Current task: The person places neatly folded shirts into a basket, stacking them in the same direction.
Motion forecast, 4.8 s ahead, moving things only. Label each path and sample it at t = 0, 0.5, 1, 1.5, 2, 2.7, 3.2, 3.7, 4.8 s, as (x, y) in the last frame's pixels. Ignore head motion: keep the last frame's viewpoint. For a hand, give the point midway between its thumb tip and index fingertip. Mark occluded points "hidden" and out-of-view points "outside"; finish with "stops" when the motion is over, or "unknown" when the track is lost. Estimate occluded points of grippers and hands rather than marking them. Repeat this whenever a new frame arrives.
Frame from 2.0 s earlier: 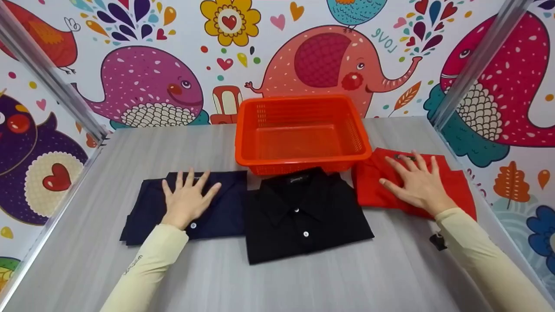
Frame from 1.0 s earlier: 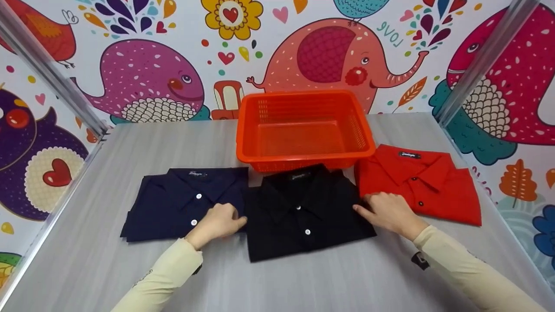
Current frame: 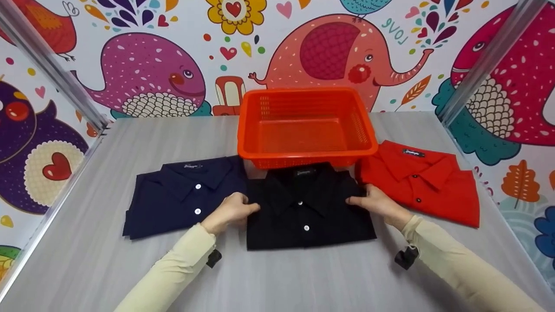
folded black shirt: (309, 209) (308, 210) (310, 212) (311, 207) (309, 202) (309, 177) (311, 154) (310, 129) (302, 114)
left hand: (251, 213) (258, 211) (258, 212) (251, 202) (247, 197) (252, 171) (255, 150) (251, 125) (253, 111)
right hand: (352, 200) (350, 200) (348, 202) (353, 197) (355, 191) (358, 169) (360, 145) (359, 120) (349, 104)

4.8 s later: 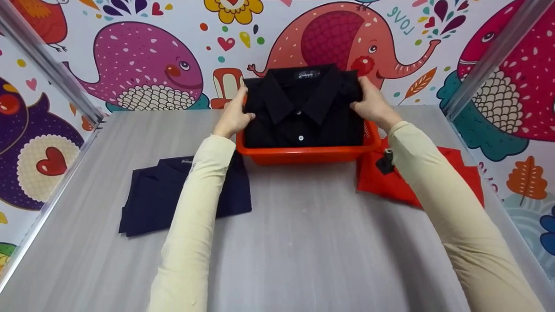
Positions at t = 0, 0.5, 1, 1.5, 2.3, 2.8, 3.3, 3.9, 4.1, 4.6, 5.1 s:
folded black shirt: (303, 108) (306, 118) (303, 127) stops
left hand: (252, 105) (254, 118) (236, 117) (217, 126) (217, 165) (200, 177) (162, 190) (140, 193) (136, 195) (133, 200) (133, 201)
right hand: (352, 97) (352, 109) (356, 116) (358, 126) (350, 159) (338, 180) (326, 195) (318, 196) (306, 193) (276, 188) (260, 184)

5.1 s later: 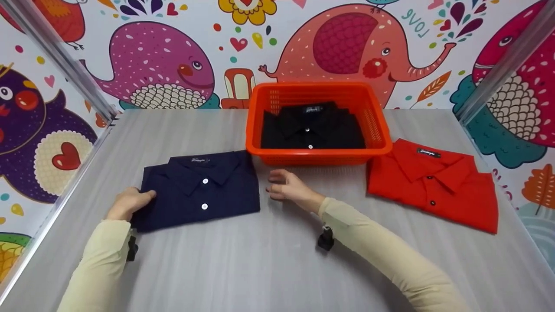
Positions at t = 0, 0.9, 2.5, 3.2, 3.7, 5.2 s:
folded navy shirt: (199, 190) (201, 194) (190, 199) (196, 180) (225, 163) (317, 138)
right hand: (269, 185) (250, 186) (238, 189) (247, 170) (277, 155) (365, 130)

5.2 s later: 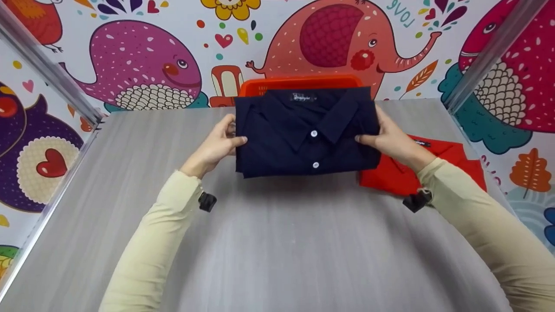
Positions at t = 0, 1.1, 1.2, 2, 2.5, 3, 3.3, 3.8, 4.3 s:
folded navy shirt: (307, 133) (308, 109) (308, 108) (308, 125) stops
left hand: (245, 137) (251, 105) (252, 105) (250, 106) (228, 122) (228, 143) (235, 159) (255, 180) (284, 193)
right hand: (355, 123) (353, 96) (353, 95) (358, 99) (362, 115) (375, 123) (392, 130) (398, 152) (414, 163)

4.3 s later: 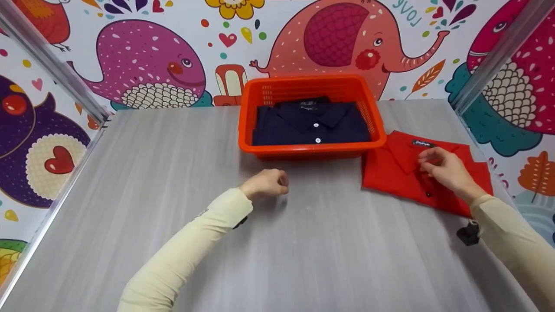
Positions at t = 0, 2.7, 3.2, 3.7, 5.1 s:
folded red shirt: (426, 172) (424, 197) (420, 204) (409, 216) (335, 205)
left hand: (286, 193) (366, 188) (361, 189) (345, 198) (287, 198)

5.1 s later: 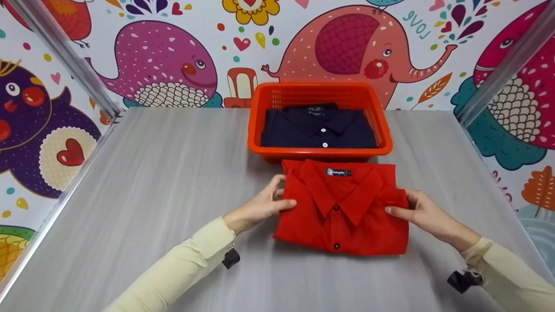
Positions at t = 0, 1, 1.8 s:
folded red shirt: (341, 207) (327, 176) hidden
left hand: (293, 199) (267, 166) unknown
right hand: (385, 210) (379, 175) unknown

